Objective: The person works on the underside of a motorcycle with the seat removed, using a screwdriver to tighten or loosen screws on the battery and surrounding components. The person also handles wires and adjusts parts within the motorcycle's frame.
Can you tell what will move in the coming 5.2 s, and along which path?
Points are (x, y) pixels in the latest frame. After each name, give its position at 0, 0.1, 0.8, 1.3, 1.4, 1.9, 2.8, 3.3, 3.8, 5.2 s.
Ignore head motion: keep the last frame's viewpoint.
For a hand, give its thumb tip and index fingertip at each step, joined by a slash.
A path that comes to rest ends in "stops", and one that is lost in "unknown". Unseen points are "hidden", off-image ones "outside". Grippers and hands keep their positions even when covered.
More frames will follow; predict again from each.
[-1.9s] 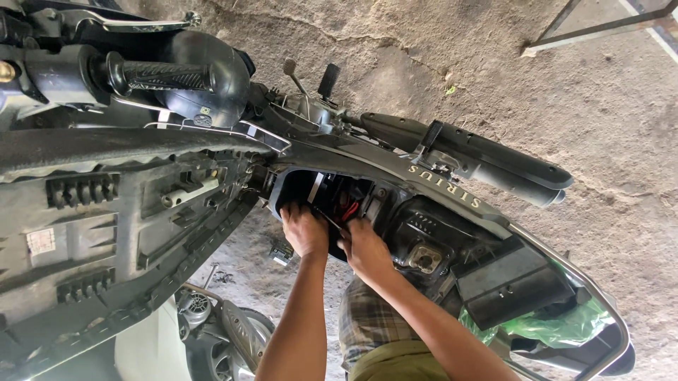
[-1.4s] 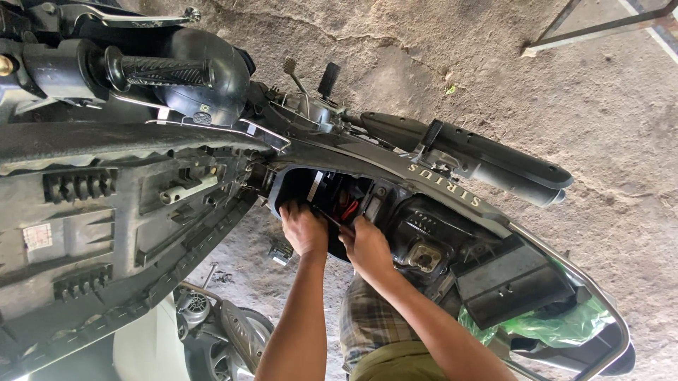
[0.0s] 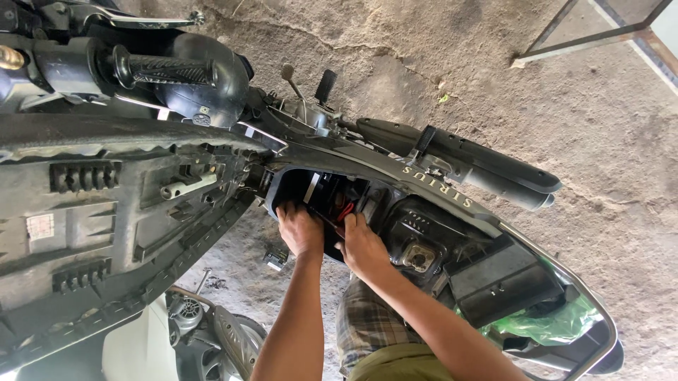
red-handled screwdriver: (336, 226) (337, 225) (326, 227) (332, 227) (328, 225) (331, 225) (328, 227) (329, 226) (330, 226) (391, 262)
left hand: (309, 214)/(301, 208) (308, 215)/(302, 209) (311, 213)/(302, 208) (311, 214)/(305, 210) (311, 213)/(304, 209) (309, 213)/(304, 210) (307, 213)/(304, 209) (309, 214)/(304, 210) (309, 215)/(305, 212) (325, 211)/(319, 205)
right hand: (336, 236)/(347, 230) (338, 234)/(348, 229) (333, 241)/(337, 234) (331, 234)/(338, 230) (337, 240)/(336, 226) (328, 230)/(331, 231) (329, 237)/(331, 233) (330, 235)/(330, 230) (331, 235)/(335, 235) (385, 267)/(384, 263)

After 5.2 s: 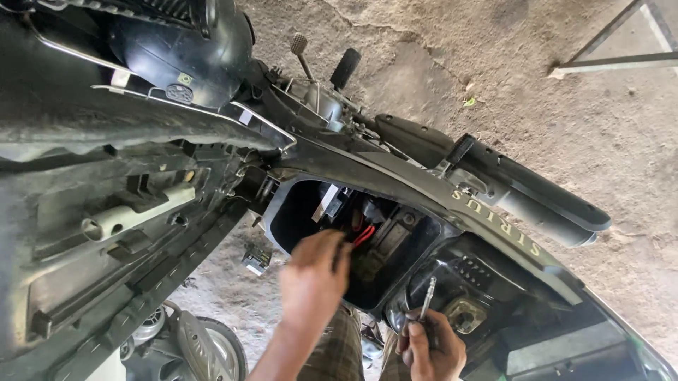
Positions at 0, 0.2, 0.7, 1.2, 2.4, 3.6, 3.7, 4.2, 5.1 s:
red-handled screwdriver: (422, 315) (417, 313) (418, 295) (372, 271) (358, 277) (363, 260) (360, 262) (357, 265) (362, 244)
red battery cable with black connector: (358, 239) (356, 244) (352, 258) (340, 260) (343, 267) (347, 263) (343, 260) (337, 254) (353, 237)
left hand: (344, 243)/(336, 233) (380, 229)/(368, 205) (361, 266)/(351, 252) (339, 282)/(341, 280) (332, 278)/(332, 272) (334, 270)/(334, 267) (330, 265)/(332, 261) (324, 250)/(323, 239) outside
right hand: (413, 322)/(411, 314) (410, 322)/(409, 315) (393, 291)/(393, 294) (351, 271)/(347, 256) (341, 284)/(341, 261) (349, 262)/(346, 258) (346, 265)/(344, 260) (345, 262)/(350, 246) (345, 250)/(346, 237)

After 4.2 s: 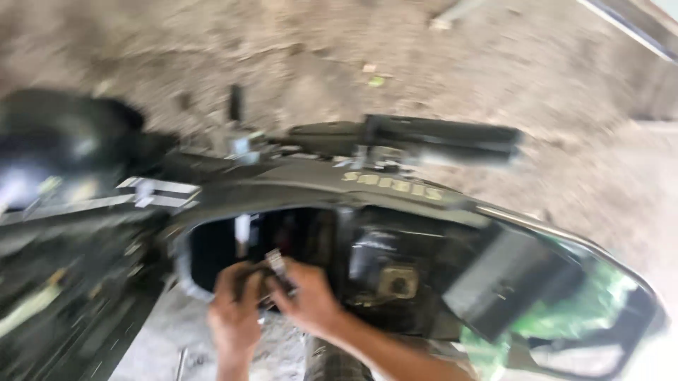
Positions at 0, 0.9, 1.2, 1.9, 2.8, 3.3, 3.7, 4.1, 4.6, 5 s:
red-handled screwdriver: (284, 277) (289, 254) (294, 254) (304, 254) (304, 255) (294, 252) (297, 253) (301, 256) (308, 255) (307, 260)
red battery cable with black connector: (265, 275) (276, 253) (280, 254) (283, 261) (283, 259) (278, 258) (280, 259) (279, 265) stops
small battery terminal screw: (503, 287) hidden hidden hidden hidden hidden hidden hidden (279, 274) (275, 272)
left hand: (254, 276)/(251, 267) (514, 312)/(519, 296) (492, 334)/(493, 318) (245, 223)/(238, 221) (257, 238)/(249, 223) (371, 323)/(367, 303) (524, 307)/(514, 308) (518, 331)/(511, 316) (286, 272)/(266, 268) (280, 266)/(253, 267)
right hand: (270, 280)/(270, 262) (272, 268)/(270, 255) (272, 266)/(269, 256) (284, 261)/(283, 250) (281, 263)/(282, 251) (297, 250)/(284, 247) (283, 255)/(280, 254) (283, 256)/(278, 249) (289, 259)/(286, 252) (289, 261)/(286, 252)

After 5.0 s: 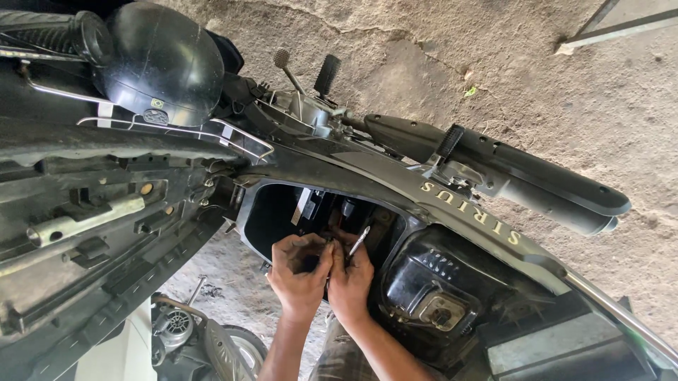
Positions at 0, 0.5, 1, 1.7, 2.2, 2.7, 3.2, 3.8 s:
red-handled screwdriver: (354, 250) (349, 253) (332, 265) (338, 268) (344, 257) (357, 214) (355, 218) (355, 226)
red battery cable with black connector: (326, 246) (330, 244) (312, 264) (316, 266) (319, 256) (320, 232) stops
left hand: (330, 246)/(304, 238) (318, 241)/(319, 231) (301, 266)/(298, 260) (311, 278)/(306, 274) (307, 254)/(306, 251) (318, 221)/(316, 217) (315, 229)/(313, 224) (316, 242)/(304, 228)
right hand: (337, 244)/(336, 235) (330, 248)/(332, 234) (305, 282)/(314, 254) (326, 266)/(321, 259) (330, 256)/(328, 244) (328, 221)/(340, 221) (335, 220)/(335, 218) (332, 225)/(327, 226)

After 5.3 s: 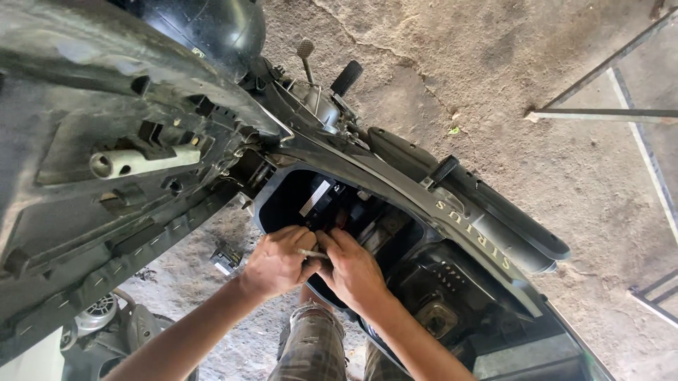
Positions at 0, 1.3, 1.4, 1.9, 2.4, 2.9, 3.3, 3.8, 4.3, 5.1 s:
red-handled screwdriver: (326, 257) (369, 244) (367, 256) (358, 278) (359, 273) (356, 268) (355, 266) (359, 271) (365, 257) (372, 237)
red battery cable with black connector: (318, 241) (343, 233) (336, 231) (330, 240) (332, 242) (331, 238) (334, 236) (335, 230) (342, 214) (337, 209)
left hand: (320, 259)/(308, 250) (345, 243)/(333, 230) (341, 239)/(330, 225) (338, 240)/(333, 232) (335, 238)/(336, 234) (327, 236)/(332, 232) (329, 227)/(336, 229) (330, 219)/(336, 226) (346, 212)/(350, 216) (342, 198)/(344, 204)
right hand: (315, 264)/(321, 235) (355, 249)/(363, 224) (361, 261)/(361, 228) (358, 283)/(352, 245) (358, 281)/(354, 248) (355, 279)/(353, 251) (352, 273)/(349, 243) (350, 262)/(343, 239) (357, 243)/(350, 225) (363, 223)/(358, 208)

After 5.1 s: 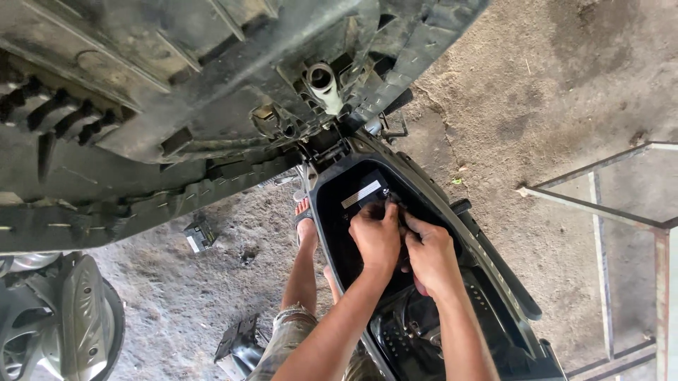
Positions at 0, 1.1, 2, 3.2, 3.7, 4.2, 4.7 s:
red-handled screwdriver: (410, 246) (408, 238) (399, 226) (403, 252) (405, 242) (415, 247) (417, 243)
left hand: (392, 202)/(388, 208) (377, 231)/(373, 214) (385, 217)/(384, 211) (399, 202)/(401, 209) (400, 205)/(402, 208) (409, 210)/(406, 208) (409, 210)/(404, 210)
right hand: (407, 230)/(402, 215) (400, 225)/(396, 208) (395, 225)/(397, 218) (398, 226)/(397, 219) (396, 253)/(416, 229) (411, 265)/(424, 248) (406, 248)/(426, 251)

